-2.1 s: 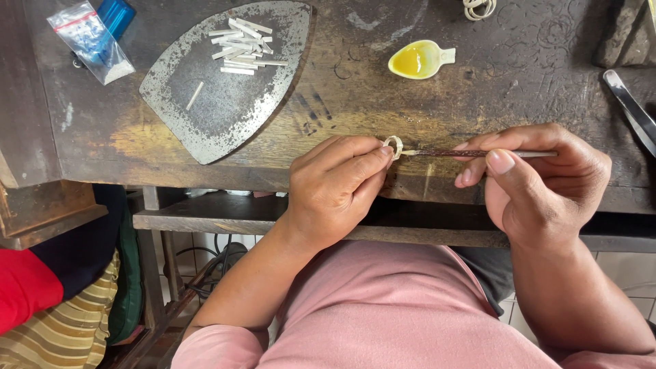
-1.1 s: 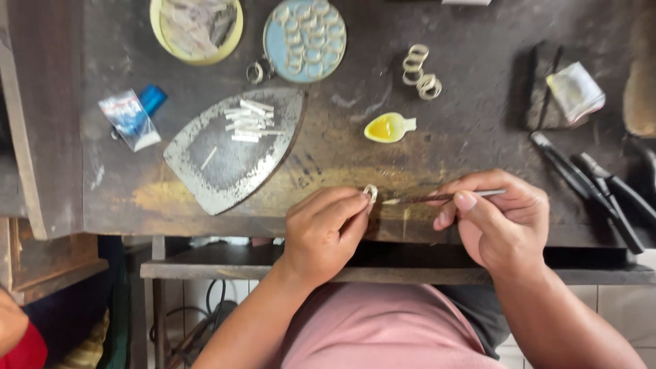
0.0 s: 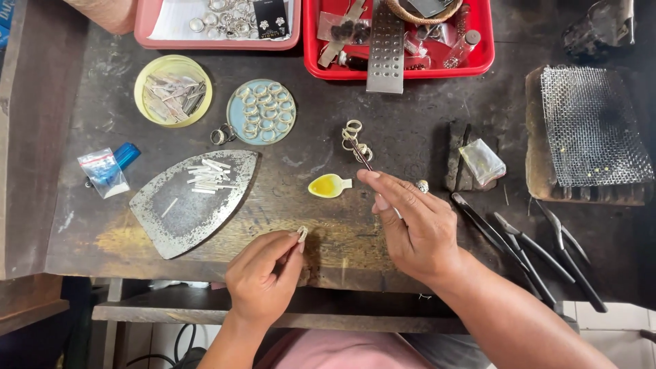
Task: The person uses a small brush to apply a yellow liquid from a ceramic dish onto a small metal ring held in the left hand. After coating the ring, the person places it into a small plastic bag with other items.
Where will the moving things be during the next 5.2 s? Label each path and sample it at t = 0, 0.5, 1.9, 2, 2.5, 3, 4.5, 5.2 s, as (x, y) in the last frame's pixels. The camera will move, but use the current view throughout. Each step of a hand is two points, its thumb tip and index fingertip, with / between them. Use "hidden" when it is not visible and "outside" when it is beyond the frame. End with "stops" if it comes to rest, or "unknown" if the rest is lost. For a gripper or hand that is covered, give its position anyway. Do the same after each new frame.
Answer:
small silver ring: (302, 235) (281, 231) (294, 233) (296, 233) (280, 227) (289, 209) (194, 203) (202, 196)
small thin brush: (373, 174) (378, 190) (378, 187) (388, 202) (386, 158) (421, 146) (412, 137) (412, 140)
left hand: (297, 241)/(297, 239) (279, 239)/(277, 236) (291, 235)/(294, 238) (295, 234)/(297, 238) (279, 233)/(279, 237) (282, 211)/(282, 221) (191, 213)/(196, 211) (185, 205)/(198, 199)
right hand: (383, 196)/(370, 178) (380, 199)/(374, 185) (377, 204)/(365, 191) (380, 201)/(368, 188) (380, 189)/(377, 165) (405, 166)/(414, 136) (401, 175)/(406, 143) (402, 176)/(404, 145)

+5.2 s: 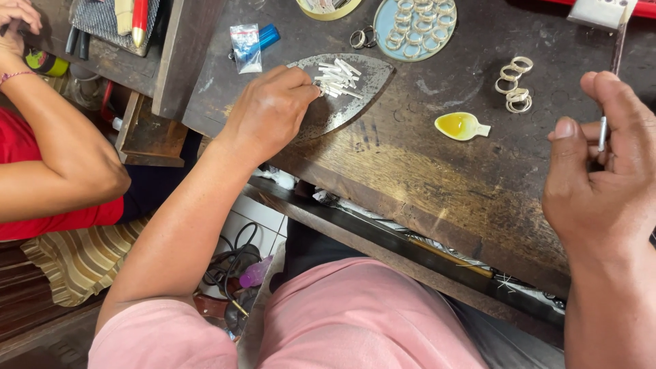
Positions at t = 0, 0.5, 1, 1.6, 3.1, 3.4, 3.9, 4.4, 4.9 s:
small thin brush: (613, 77) (614, 77) (591, 82) (597, 104) (472, 215) (472, 205) (463, 226) (475, 230) (466, 246)
small zip bag with red stripe: (246, 48) (246, 48) (245, 51) (249, 61) (423, 209) (427, 213) (429, 229) (434, 208) (418, 204)
left hand: (303, 93)/(316, 91) (298, 91)/(301, 81) (240, 36)/(217, 0) (251, 43)/(232, 15) (430, 219)/(435, 171) (426, 217)/(434, 213) (434, 229)/(437, 228) (424, 226)/(399, 238) (417, 215)/(405, 237)
right hand: (568, 124)/(597, 82) (571, 124)/(597, 82) (598, 120)/(579, 108) (595, 113)/(596, 93) (452, 204)/(441, 201) (448, 210)/(448, 191) (439, 218)/(451, 224) (433, 221)/(455, 221) (440, 230)/(427, 214)

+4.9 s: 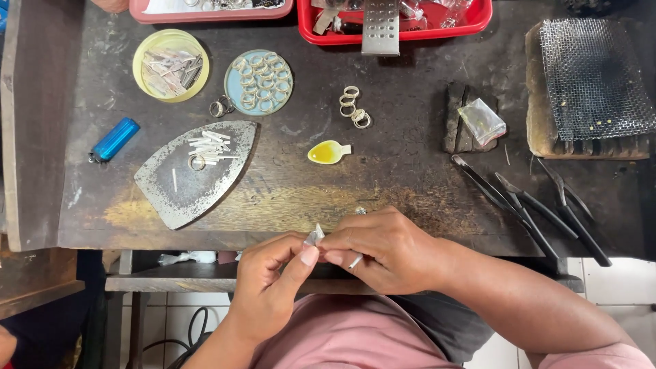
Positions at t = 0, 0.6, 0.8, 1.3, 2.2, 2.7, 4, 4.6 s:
small thin brush: (356, 260) (358, 249) (354, 245) (336, 241) (335, 238) (338, 232) (356, 210) (354, 207)
small zip bag with red stripe: (315, 238) (319, 246) (323, 249) (319, 252) (315, 246) (321, 248) (305, 193) (306, 194)
left hand: (313, 250)/(314, 271) (330, 258)/(322, 278) (307, 258)/(305, 252) (320, 253)/(318, 250) (317, 249)/(316, 247) (314, 253)/(316, 249) (303, 206)/(296, 209) (302, 202)/(302, 208)
right hand: (331, 256)/(318, 247) (330, 243)/(325, 242) (340, 242)/(326, 243) (331, 246)/(324, 247) (328, 249)/(329, 243) (347, 242)/(334, 248) (373, 202)/(341, 193) (365, 197)/(328, 181)

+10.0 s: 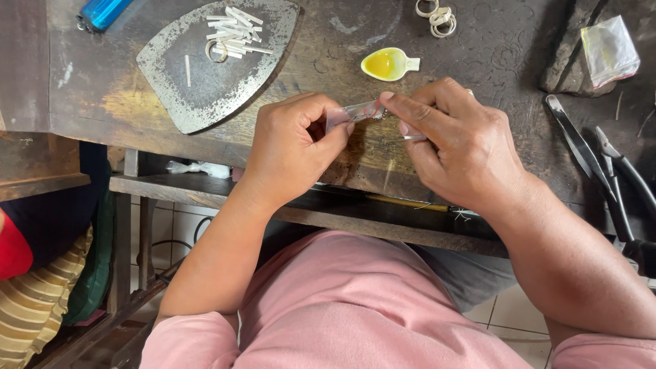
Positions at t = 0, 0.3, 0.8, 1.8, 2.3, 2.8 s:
small thin brush: (412, 137) (412, 137) (410, 137) (429, 138) (467, 166) (466, 177)
small zip bag with red stripe: (355, 113) (354, 113) (353, 113) (339, 110) (374, 109) (386, 126)
left hand: (346, 122)/(339, 135) (347, 123)/(342, 133) (346, 123)/(341, 133) (340, 130)/(337, 126) (380, 136)/(377, 131) (394, 144)/(398, 122)
right hand: (421, 122)/(386, 100) (422, 123)/(387, 99) (418, 121)/(384, 100) (422, 109)/(399, 88) (438, 125)/(448, 87) (427, 144)/(439, 106)

